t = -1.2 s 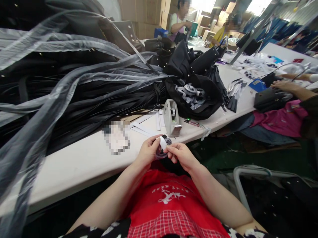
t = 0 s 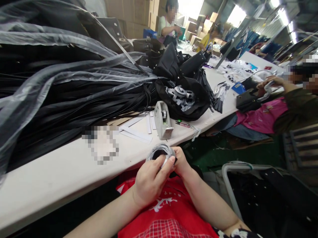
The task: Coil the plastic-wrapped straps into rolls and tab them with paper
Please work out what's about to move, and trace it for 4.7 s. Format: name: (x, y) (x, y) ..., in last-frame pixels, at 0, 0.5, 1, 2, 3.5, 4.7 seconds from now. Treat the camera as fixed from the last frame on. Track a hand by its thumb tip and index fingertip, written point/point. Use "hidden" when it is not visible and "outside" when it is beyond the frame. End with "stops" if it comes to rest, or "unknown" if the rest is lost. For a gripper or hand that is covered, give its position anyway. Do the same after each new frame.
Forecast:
coiled plastic-wrapped black strap with white paper tab: (161, 156) (163, 155) (164, 155) (154, 159) (173, 137) hidden
long plastic-wrapped black strap: (42, 83) (42, 83) (42, 83) (42, 83) (42, 83) outside
left hand: (167, 169)/(174, 158) (164, 165)/(170, 158) (164, 163)/(168, 151) (151, 150)/(153, 144) (160, 153)/(157, 140) outside
right hand: (160, 161)/(166, 163) (167, 158)/(162, 158) (170, 163)/(164, 157) (159, 158)/(155, 153) (173, 136)/(176, 130) unknown

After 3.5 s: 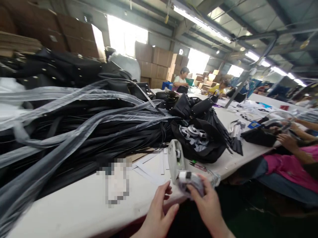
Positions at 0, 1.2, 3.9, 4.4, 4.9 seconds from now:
long plastic-wrapped black strap: (87, 127) (40, 151) (178, 175) outside (228, 233)
left hand: (175, 205)/(172, 185) (38, 153)/(41, 157) unknown

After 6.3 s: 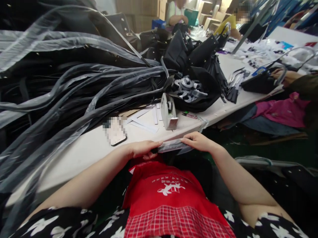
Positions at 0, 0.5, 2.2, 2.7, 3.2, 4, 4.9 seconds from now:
long plastic-wrapped black strap: (172, 145) (175, 140) (196, 129) (197, 116) (221, 102) (176, 118) (175, 134)
left hand: (165, 142)/(162, 154) (172, 137)/(168, 146) (186, 128)/(179, 131) (208, 101)/(216, 122) (223, 96)/(201, 99) (179, 97)/(176, 101) (174, 116)/(180, 134)
right hand: (181, 141)/(188, 147) (179, 133)/(181, 141) (211, 133)/(198, 146) (186, 132)/(181, 133) (272, 128)/(234, 141) (185, 147)/(176, 151) (180, 143)/(175, 136)

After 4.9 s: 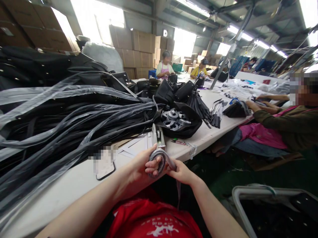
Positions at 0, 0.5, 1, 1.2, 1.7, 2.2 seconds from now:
long plastic-wrapped black strap: (159, 162) (162, 154) (161, 169) (160, 165) (170, 159) (168, 175)
left hand: (157, 145)/(160, 161) (168, 161)/(163, 161) (160, 150)/(164, 173) (157, 149)/(163, 163) (169, 168)/(167, 176) (164, 170)/(166, 165)
right hand: (165, 171)/(161, 164) (168, 181)/(161, 188) (171, 164)/(164, 169) (166, 164)/(160, 164) (171, 162)/(171, 162) (168, 180)/(167, 178)

